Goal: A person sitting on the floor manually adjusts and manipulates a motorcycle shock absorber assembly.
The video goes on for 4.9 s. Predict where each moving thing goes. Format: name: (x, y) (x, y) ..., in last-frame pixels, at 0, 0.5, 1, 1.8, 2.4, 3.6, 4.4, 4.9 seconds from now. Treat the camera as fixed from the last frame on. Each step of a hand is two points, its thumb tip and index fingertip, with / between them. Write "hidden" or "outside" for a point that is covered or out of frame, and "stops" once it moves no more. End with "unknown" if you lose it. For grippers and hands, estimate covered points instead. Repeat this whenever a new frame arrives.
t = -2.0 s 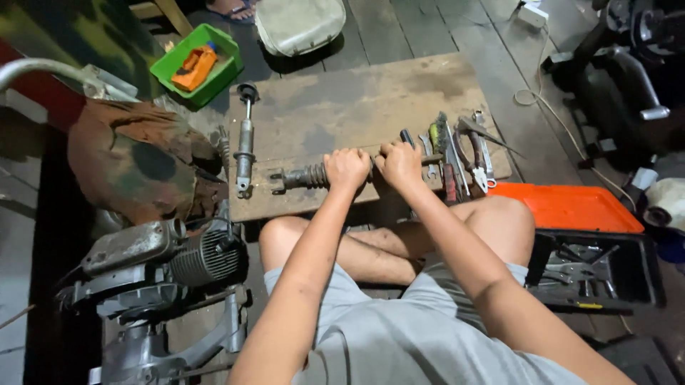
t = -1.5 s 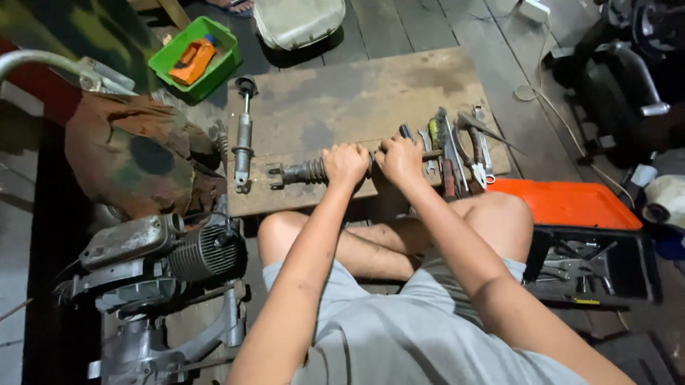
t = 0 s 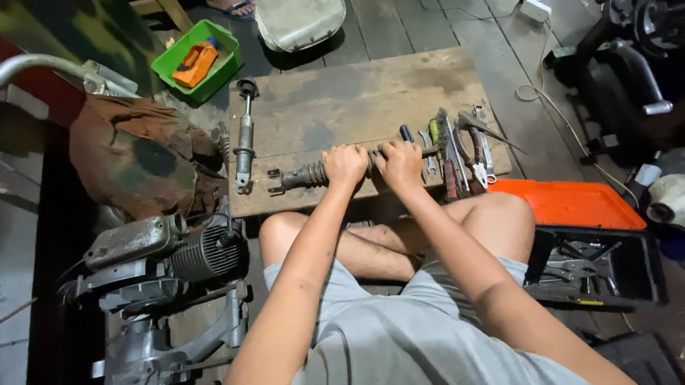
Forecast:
left hand: (358, 146)/(354, 156) (360, 148)/(357, 156) (359, 145)/(356, 154) (356, 147)/(354, 155) (354, 147)/(353, 154) (356, 146)/(344, 151) (355, 143)/(345, 150) (375, 147)/(362, 155)
right hand: (378, 156)/(382, 152) (379, 152)/(383, 149) (378, 154)/(384, 152) (381, 152)/(385, 152) (383, 153)/(385, 152) (388, 156)/(393, 156) (398, 154)/(403, 153) (397, 159)/(403, 157)

